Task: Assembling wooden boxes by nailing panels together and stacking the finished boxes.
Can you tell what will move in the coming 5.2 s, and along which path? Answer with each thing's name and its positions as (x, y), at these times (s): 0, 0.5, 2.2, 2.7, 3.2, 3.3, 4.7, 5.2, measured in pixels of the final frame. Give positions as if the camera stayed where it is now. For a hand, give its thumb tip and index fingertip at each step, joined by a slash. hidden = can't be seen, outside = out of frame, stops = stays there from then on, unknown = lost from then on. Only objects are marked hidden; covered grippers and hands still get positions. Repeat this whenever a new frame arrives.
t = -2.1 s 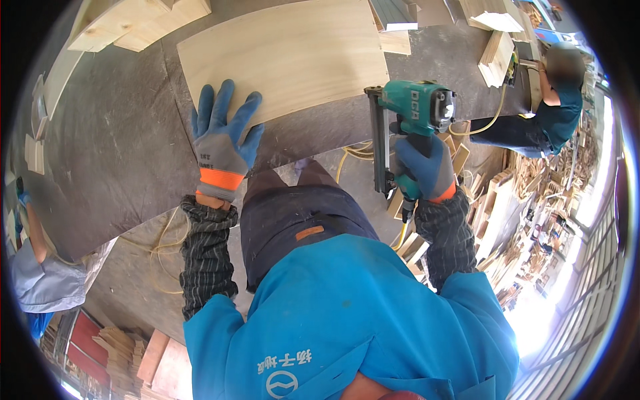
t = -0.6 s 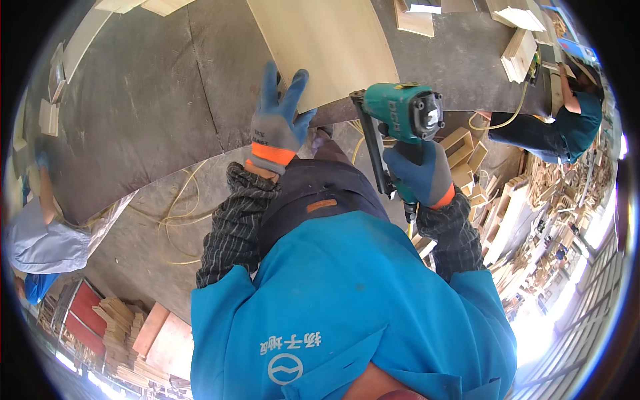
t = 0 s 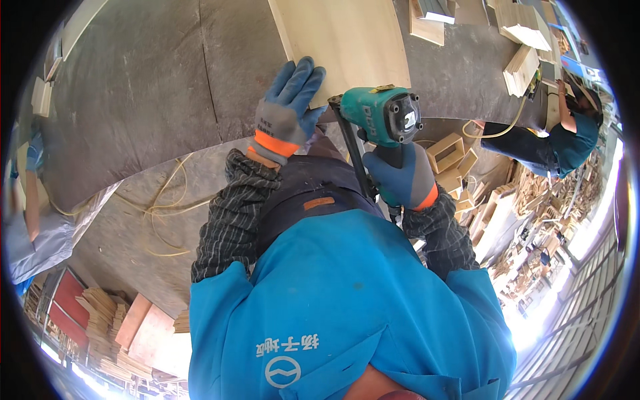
teal pneumatic nail gun: (378, 130) (401, 132) (415, 65) (422, 100) stops
wooden box with plywood bottom: (342, 45) (341, 45) (319, 17) (306, 113) (228, 303) (225, 314) outside (294, 397)
left hand: (321, 108)/(323, 72) (320, 105)/(323, 72) (310, 76)/(276, 62) (311, 157)/(286, 140) (251, 296)/(253, 275) (250, 308)/(249, 290) (288, 366)/(289, 364) (283, 356)/(286, 353)
right hand: (369, 159)/(371, 152) (388, 161)/(386, 148) (412, 76)/(422, 55) (397, 112)/(380, 100) (258, 315)/(233, 307) (249, 319)/(233, 311) outside outside

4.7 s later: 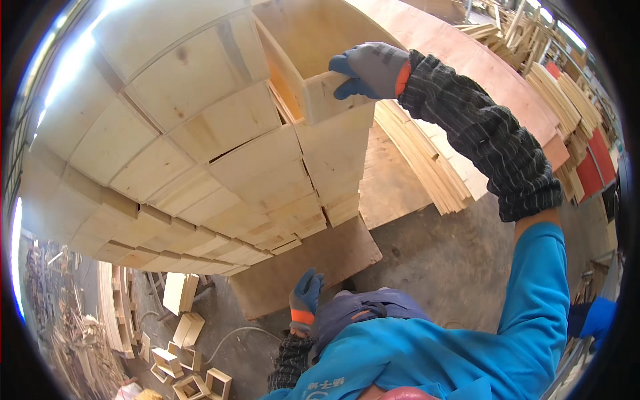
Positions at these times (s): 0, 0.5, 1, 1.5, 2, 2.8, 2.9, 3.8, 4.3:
wooden box with plywood bottom: (315, 55) (295, 70) hidden hidden hidden hidden hidden hidden hidden
left hand: (318, 278)/(316, 269) (331, 323)/(326, 318) outside outside outside unknown
right hand: (342, 95)/(347, 73) (305, 89)/(290, 61) (301, 311)/(281, 304) outside outside stops

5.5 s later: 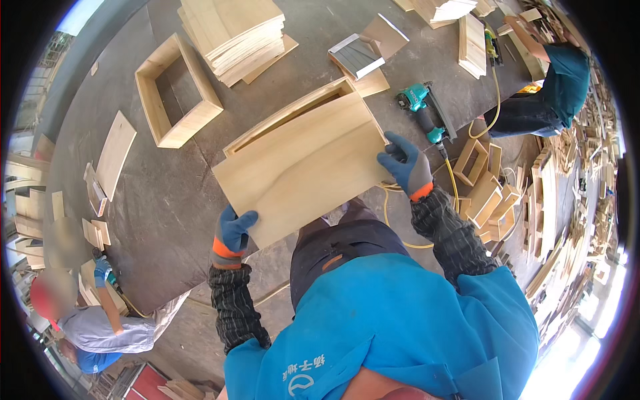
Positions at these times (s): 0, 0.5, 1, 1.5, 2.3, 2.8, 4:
teal pneumatic nail gun: (424, 111) (424, 111) (424, 111) (424, 111) (420, 104) (440, 124) (422, 180)
thin plywood panel: (303, 166) (306, 143) (304, 144) (305, 142) (312, 140) (311, 145) (305, 151)
left hand: (253, 211)/(257, 192) (271, 213)/(239, 194) (276, 215)/(264, 201) (271, 215)/(262, 203) (344, 171)/(342, 154) (348, 170)/(343, 153) (323, 196)/(313, 173)
right hand: (382, 155)/(388, 135) (383, 157)/(388, 126) (387, 148)/(376, 128) (387, 149)/(378, 134) (416, 119)/(428, 98) (438, 136)/(437, 135) (423, 202)/(424, 204)

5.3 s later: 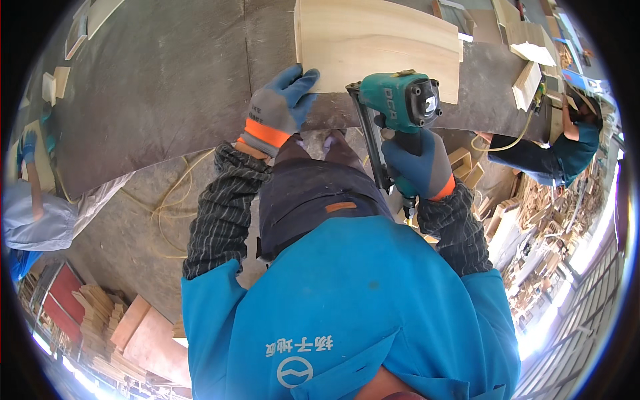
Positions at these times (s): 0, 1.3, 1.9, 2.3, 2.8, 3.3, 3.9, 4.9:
teal pneumatic nail gun: (396, 118) (439, 125) (462, 127) (480, 137) (453, 130) (466, 64) (467, 116) (463, 91)
thin plywood panel: (378, 48) (381, 50) (381, 51) (381, 50) (378, 71) (371, 44) (385, 45) (383, 62)
left hand: (312, 94)/(318, 74) (309, 94)/(313, 73) (302, 97)/(305, 76) (300, 95)/(301, 74) (273, 87)/(279, 60) (325, 117)/(316, 94) (355, 103)/(359, 64) (362, 98)/(375, 53)
right hand: (390, 147)/(382, 129) (426, 147)/(419, 131) (449, 146)/(442, 135) (467, 152)/(461, 148) (444, 144)/(441, 137) (450, 81)/(447, 79) (455, 130)/(457, 128) (396, 94)/(415, 52)

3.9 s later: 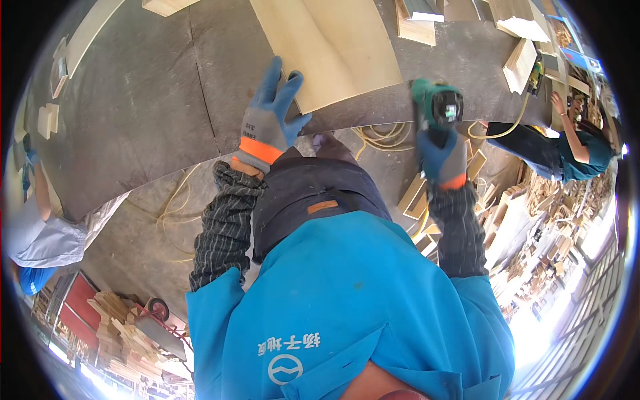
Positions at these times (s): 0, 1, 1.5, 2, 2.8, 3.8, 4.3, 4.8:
teal pneumatic nail gun: (436, 112) (428, 84) (428, 84) (422, 75) (382, 138) (384, 132) (400, 132) (416, 126)
thin plywood panel: (330, 46) (332, 64) (335, 61) (336, 58) (336, 54) (335, 50) stops
left hand: (305, 113)/(299, 75) (310, 108)/(311, 61) (307, 102)/(310, 60) (303, 99)/(303, 57) (310, 102)/(309, 58) stops
right hand: (423, 129)/(428, 126) (350, 97)/(363, 48) (349, 92)/(362, 48) (409, 90)/(433, 71) (376, 163)/(371, 150) (377, 153)/(372, 145) (391, 150)/(384, 139) (407, 142)/(399, 129)

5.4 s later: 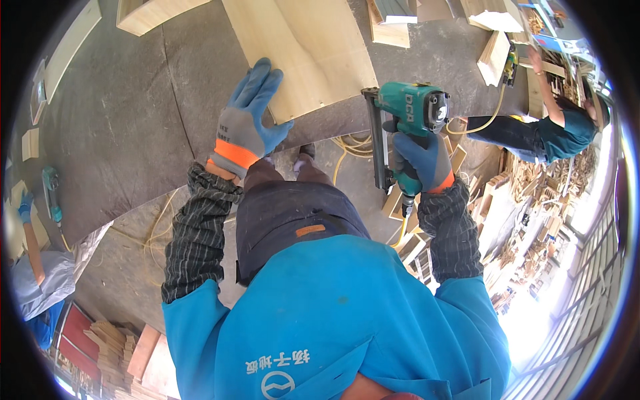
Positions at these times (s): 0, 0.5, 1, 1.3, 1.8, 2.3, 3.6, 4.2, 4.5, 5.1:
teal pneumatic nail gun: (408, 123) (429, 157) (405, 140) (438, 101) (310, 129) (301, 122) (376, 101) (411, 92) (418, 90) (435, 84)
thin plywood panel: (302, 52) (298, 66) (294, 74) (298, 41) (291, 40) (285, 39) (296, 40) (300, 38) stops
left hand: (284, 117)/(281, 71) (333, 169)/(320, 115) (234, 126)/(228, 95) (255, 115)/(246, 90) (254, 115)/(251, 92) (257, 118)/(255, 92) (256, 118)/(251, 96) stops
right hand: (399, 137)/(390, 129) (420, 163)/(418, 163) (396, 143)/(394, 148) (422, 111)/(419, 118) (313, 154)/(311, 149) (303, 150)/(298, 141) (368, 120)/(361, 112) (403, 104)/(393, 99) (412, 103)/(402, 95) (430, 92)/(420, 86)

